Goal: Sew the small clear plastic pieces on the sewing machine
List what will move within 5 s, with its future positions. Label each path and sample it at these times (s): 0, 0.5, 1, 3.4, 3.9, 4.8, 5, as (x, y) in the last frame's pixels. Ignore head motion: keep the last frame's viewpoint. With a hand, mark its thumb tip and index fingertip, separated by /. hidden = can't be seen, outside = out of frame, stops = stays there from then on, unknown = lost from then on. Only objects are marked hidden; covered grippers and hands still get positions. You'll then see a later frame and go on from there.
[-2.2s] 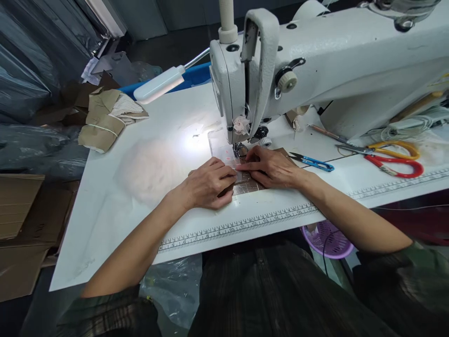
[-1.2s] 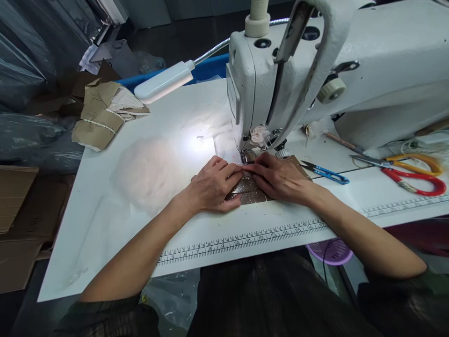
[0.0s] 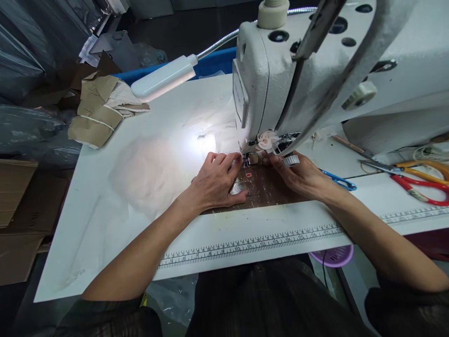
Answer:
small clear plastic piece: (240, 159) (239, 155) (226, 119) hidden hidden hidden hidden
small clear plastic piece: hidden hidden hidden (171, 201) (228, 201) (222, 192) (230, 187)
left hand: (246, 192)/(244, 163) (248, 183)/(243, 159) (229, 115)/(226, 113) (166, 204)/(174, 203) (229, 220)/(230, 210) (218, 195)/(213, 170) (240, 198)/(235, 164)
right hand: (270, 160)/(263, 164) (271, 165)/(264, 165) (268, 171)/(259, 162) unknown

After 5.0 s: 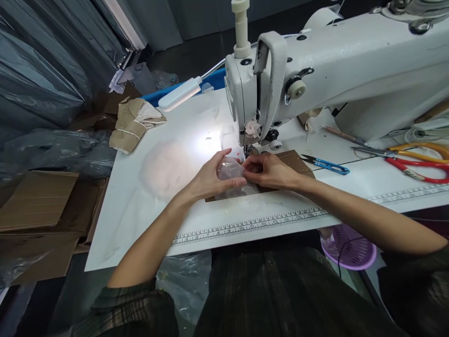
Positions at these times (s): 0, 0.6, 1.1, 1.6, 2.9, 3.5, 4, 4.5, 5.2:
small clear plastic piece: (232, 174) (238, 174) (238, 175) (238, 175) (232, 165) (237, 167) (241, 190) (240, 167) (250, 173)
left hand: (240, 181)/(235, 156) (245, 169)/(238, 162) (244, 170)/(239, 162) (243, 169)/(239, 162) (223, 151)/(217, 148) (226, 157)/(219, 152) (231, 179)/(232, 174) (230, 147)/(236, 150) (249, 182)/(248, 170)
right hand: (246, 176)/(243, 176) (245, 168)/(244, 171) (245, 165)/(247, 170) (248, 161)/(247, 169) (246, 165)/(249, 171) (253, 160)/(264, 164) (252, 209)/(246, 209) (252, 171)/(254, 172) (259, 175)/(255, 172)

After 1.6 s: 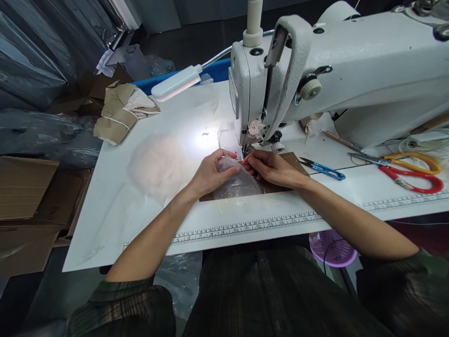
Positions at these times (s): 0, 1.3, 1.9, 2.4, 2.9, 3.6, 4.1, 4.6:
small clear plastic piece: (235, 176) (229, 165) (235, 167) (239, 193) (237, 167) (247, 174) stops
left hand: (241, 170)/(236, 162) (221, 151)/(215, 146) (224, 156)/(217, 150) (229, 182)/(230, 175) (228, 146)/(233, 150) (246, 184)/(246, 170) (244, 179)/(245, 178) (241, 178)/(243, 182)
right hand: (246, 162)/(245, 170) (244, 166)/(247, 172) (252, 161)/(263, 165) (250, 214)/(242, 212) (249, 173)/(252, 174) (256, 177)/(252, 174) (258, 175)/(251, 174) (253, 173)/(241, 167)

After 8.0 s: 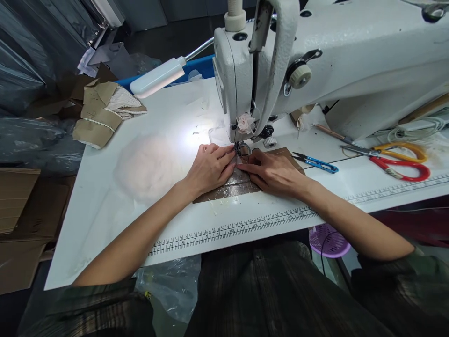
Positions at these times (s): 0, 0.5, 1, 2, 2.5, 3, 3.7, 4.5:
left hand: (236, 167)/(237, 157) (234, 166)/(237, 158) (234, 167)/(239, 159) (235, 167)/(239, 158) (233, 175)/(236, 174) (233, 178)/(237, 177) (233, 172)/(238, 165) (224, 178)/(237, 171)

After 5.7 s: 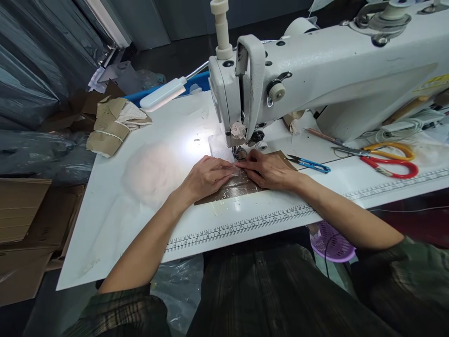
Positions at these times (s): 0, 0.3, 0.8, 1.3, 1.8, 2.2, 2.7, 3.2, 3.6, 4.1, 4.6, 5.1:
small clear plastic piece: (236, 171) (232, 173) (234, 179) (235, 176) (238, 177) (238, 176) (237, 177) (236, 181) (230, 177) (232, 176) (234, 173) (234, 170)
left hand: (231, 176)/(234, 176) (230, 181)/(231, 182) (233, 180)/(234, 181) (230, 182)/(230, 183) (233, 182)/(235, 183) (232, 181)/(232, 183) (231, 181)/(233, 184) (232, 182)/(234, 184) (225, 172)/(223, 173) (228, 174)/(231, 168) (232, 170)/(235, 162) (233, 169)/(236, 159)
right hand: (246, 173)/(233, 166) (246, 174)/(231, 167) (244, 176)/(229, 171) (247, 173)/(232, 169) (248, 174)/(233, 172) (248, 173)/(234, 172) (249, 173)/(234, 171) (249, 184)/(235, 182) (249, 185)/(235, 181) (249, 185)/(236, 182) (249, 180)/(236, 178) (248, 179)/(235, 172)

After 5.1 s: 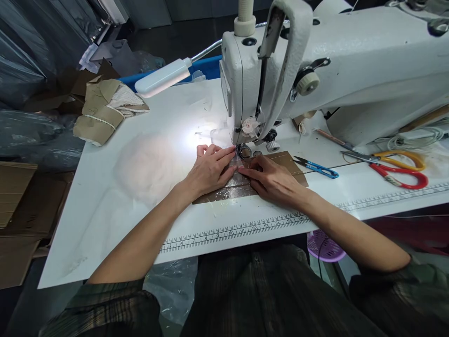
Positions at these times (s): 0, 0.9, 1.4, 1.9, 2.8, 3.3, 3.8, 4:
small clear plastic piece: (237, 169) (239, 175) (242, 176) (241, 174) (238, 166) (237, 159) (234, 152) (232, 146)
left hand: (236, 168)/(239, 157) (235, 178)/(238, 177) (236, 180)/(238, 181) (236, 182)/(238, 181) (236, 178)/(238, 167) (239, 176)/(237, 160) (239, 174)/(236, 156) (238, 170)/(235, 152)
right hand: (252, 179)/(239, 171) (251, 176)/(239, 173) (252, 173)/(239, 171) (250, 174)/(239, 171) (248, 169)/(239, 165) (251, 167)/(242, 163) (268, 158)/(263, 152) (274, 171)/(267, 160)

